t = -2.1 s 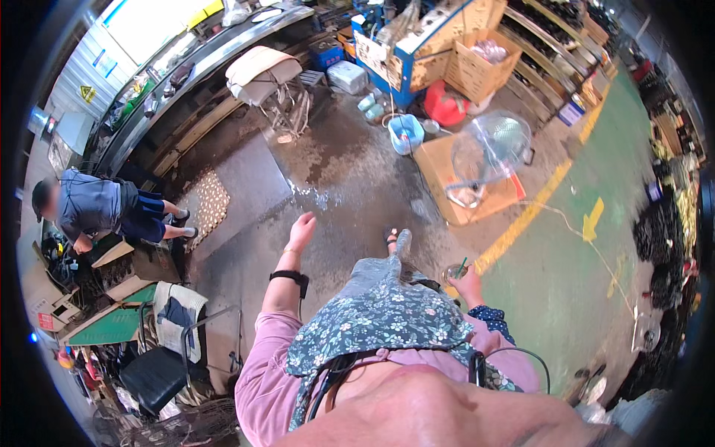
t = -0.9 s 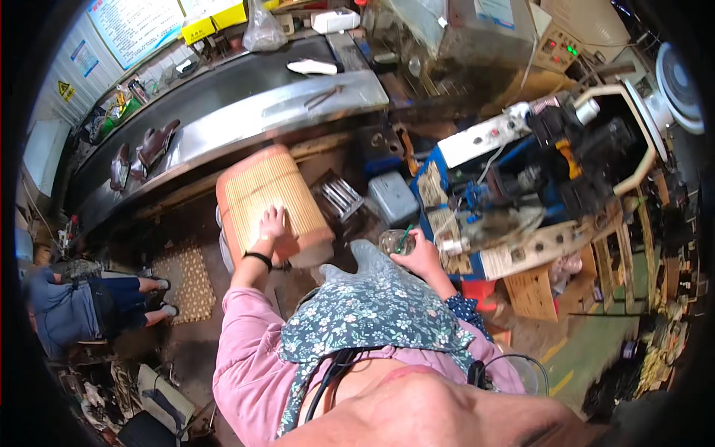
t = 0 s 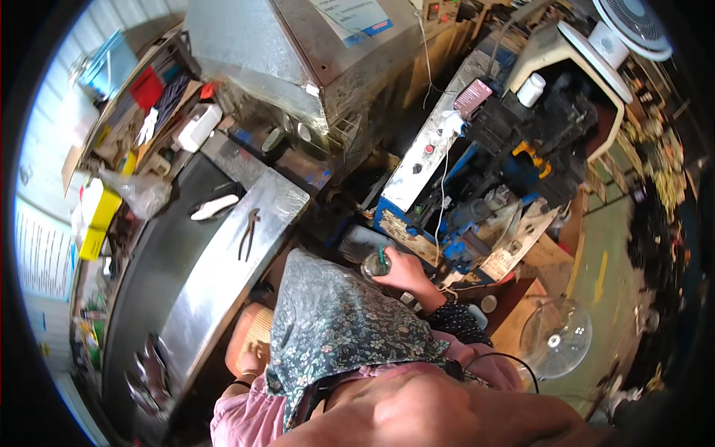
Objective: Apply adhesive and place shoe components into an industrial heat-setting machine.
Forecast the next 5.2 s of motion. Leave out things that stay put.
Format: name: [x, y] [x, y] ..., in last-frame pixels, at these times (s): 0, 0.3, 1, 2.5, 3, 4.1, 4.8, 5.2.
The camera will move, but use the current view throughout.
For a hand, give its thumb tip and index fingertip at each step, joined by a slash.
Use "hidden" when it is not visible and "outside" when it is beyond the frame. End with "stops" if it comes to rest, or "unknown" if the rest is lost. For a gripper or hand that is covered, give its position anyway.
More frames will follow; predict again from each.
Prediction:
clear plastic cup with green straw: [375, 266] [345, 278] [249, 239] [169, 164] [158, 159] [163, 166] stops
black shoe with white insole: [217, 202] [217, 202] [217, 202] [217, 202] [217, 202] [197, 274] [262, 320] [269, 331]
left hand: [262, 355]/[256, 345] [205, 282]/[194, 272] [203, 276]/[191, 268] [189, 294]/[177, 288] [190, 296]/[180, 290] [182, 281]/[174, 276] [248, 271]/[268, 265] [270, 311]/[261, 278]
right hand: [372, 278]/[383, 252] [356, 283]/[376, 261] [271, 245]/[285, 217] [175, 164]/[182, 152] [166, 166]/[173, 146] [198, 273]/[200, 270] [263, 299]/[261, 283] [264, 301]/[266, 288]

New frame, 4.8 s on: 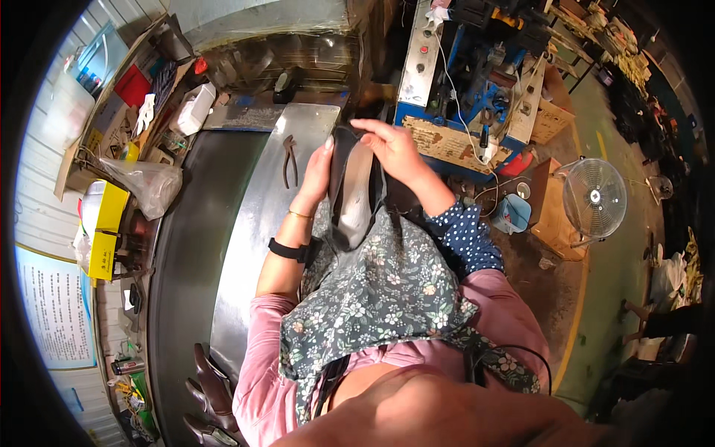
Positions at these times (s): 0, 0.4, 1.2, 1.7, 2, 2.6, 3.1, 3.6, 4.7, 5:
black shoe with white insole: [355, 190] [362, 211] [353, 216] [352, 215] [340, 209] [321, 208] [328, 208] [336, 215] [363, 220] [388, 227]
left hand: [326, 138]/[343, 134] [358, 184]/[338, 153] [328, 185]/[322, 176] [334, 176]/[327, 171] [312, 175]/[321, 170] [301, 190]/[300, 201] [303, 193]/[309, 195] [324, 163]/[331, 162] [373, 193]/[369, 164] [341, 175]/[334, 156]
right hand: [361, 140]/[355, 122] [352, 165]/[349, 154] [362, 176]/[354, 195] [347, 190]/[349, 183] [345, 197]/[348, 193] [325, 195]/[330, 182] [333, 201]/[340, 183] [330, 158]/[317, 165] [373, 156]/[356, 162] [423, 199]/[404, 209]

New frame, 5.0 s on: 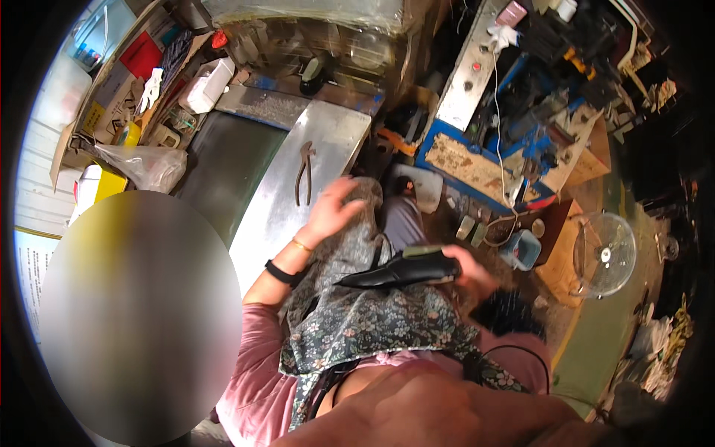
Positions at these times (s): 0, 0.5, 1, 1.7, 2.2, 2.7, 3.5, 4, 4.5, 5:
black shoe with white insole: [400, 269] [352, 96] [341, 76] stops
brown leather shoe with white insole: [199, 374] [199, 374] [199, 374] [165, 348] [228, 320] [391, 267] [372, 227] [372, 243] [365, 231] [346, 231]
left hand: [361, 208]/[355, 183] [315, 207]/[304, 189] [310, 204]/[296, 186] [210, 339]/[190, 325] [276, 275]/[240, 240] [349, 193]/[365, 187] [349, 193]/[342, 179] [358, 207]/[349, 194] [327, 196]/[341, 186] [338, 220]/[325, 207]
right hand: [444, 249]/[420, 253] [345, 99]/[361, 85] [329, 255]/[323, 251] [317, 255]/[320, 254] [301, 246]/[296, 240] [382, 222]/[382, 205] [390, 210]/[391, 223] [368, 217]/[376, 219] [373, 219]/[370, 214] [354, 222]/[359, 203]

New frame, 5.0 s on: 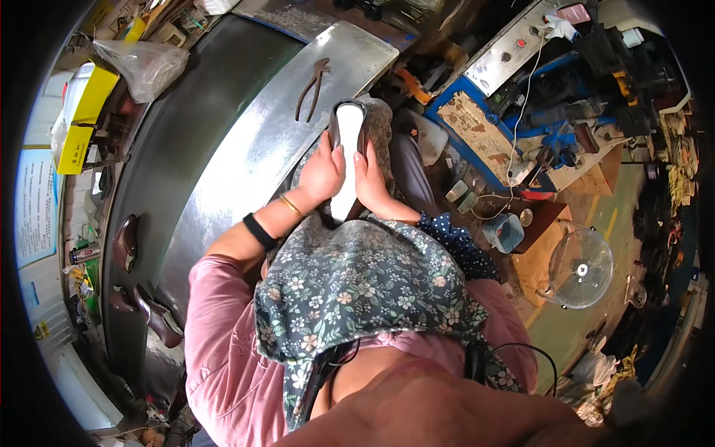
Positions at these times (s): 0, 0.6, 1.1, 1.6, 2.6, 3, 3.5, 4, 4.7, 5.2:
brown leather shoe with white insole: [347, 160] [348, 167] [354, 175] [346, 175] [632, 116] [623, 121] [625, 110] [629, 113] [634, 118] [634, 118]
brown leather shoe with white insole: [159, 316] [159, 316] [159, 316] [159, 316] [159, 316] [159, 316] [159, 316] [159, 316] [174, 259] [199, 200]
left hand: [341, 146]/[330, 129] [336, 94]/[360, 106] [353, 115]/[363, 112] [348, 143]/[347, 111] [359, 176]/[361, 167] [361, 174]/[361, 167] [351, 169]/[353, 168] [170, 262]/[156, 265] [174, 143]/[163, 134] [230, 162]/[220, 145]
right hand: [358, 153]/[368, 134] [375, 124]/[365, 117] [356, 110]/[346, 105] [372, 125]/[362, 114] [605, 122]/[625, 112] [588, 128]/[609, 118] [595, 111]/[611, 104] [565, 108]/[569, 97] [408, 168]/[410, 162] [355, 116]/[353, 102]

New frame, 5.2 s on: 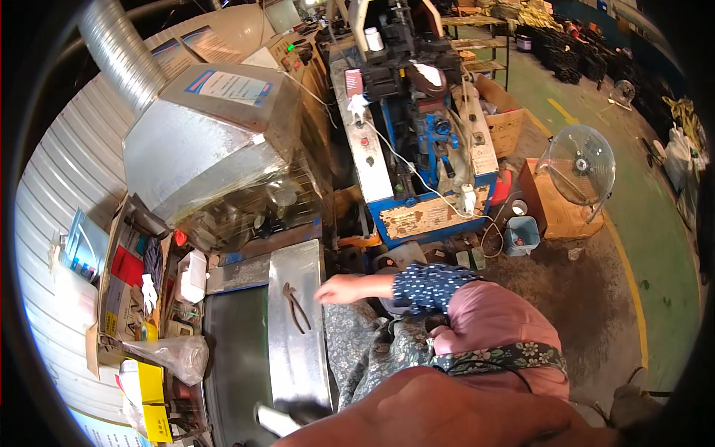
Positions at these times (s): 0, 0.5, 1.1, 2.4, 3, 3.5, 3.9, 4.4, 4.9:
brown leather shoe with white insole: [426, 78] [426, 78] [426, 78] [426, 78] [426, 78] [426, 78] [427, 94] [346, 200] [380, 322]
brown leather shoe with white insole: [277, 421] [377, 332] [375, 327] [346, 327] [335, 334] [291, 327] [292, 343] stops
left hand: [285, 392]/[271, 387] [318, 300]/[336, 294] [344, 320]/[318, 307] [319, 318]/[320, 308] [330, 328]/[322, 326] [318, 350]/[287, 344] [333, 365]/[311, 355] [332, 293]/[334, 281] [370, 337]/[350, 320]
right hand: [322, 304]/[314, 298] [338, 320]/[333, 310] [335, 321]/[323, 308] [361, 317]/[357, 312] [352, 330]/[350, 308] [332, 259]/[329, 255] [431, 122]/[434, 97] [371, 242]/[370, 204] [374, 317]/[361, 318]

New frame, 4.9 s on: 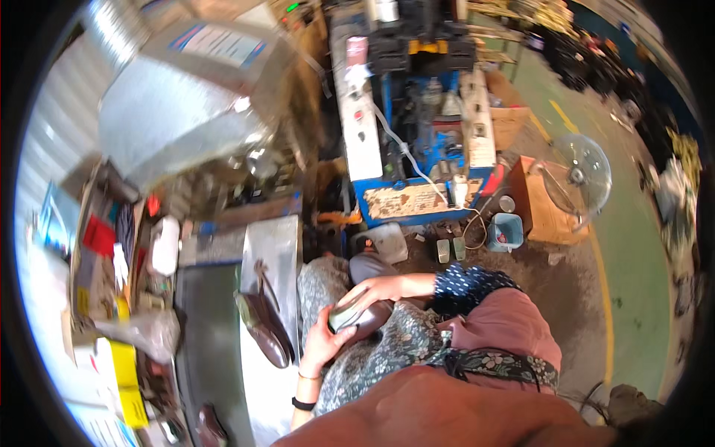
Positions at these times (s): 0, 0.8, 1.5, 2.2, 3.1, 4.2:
brown leather shoe with white insole: [360, 313] [268, 199] stops
brown leather shoe with white insole: [264, 329] [262, 321] [333, 221] [442, 66] [443, 73] hidden
left hand: [348, 328]/[328, 307] [273, 331]/[250, 328] [307, 309]/[298, 290] [319, 332]/[318, 328] [318, 328]/[315, 322] outside
right hand: [354, 308]/[340, 306] [268, 247]/[273, 223] [359, 243]/[351, 205] [449, 100]/[442, 74] [430, 108]/[436, 85] [416, 138]/[407, 131]

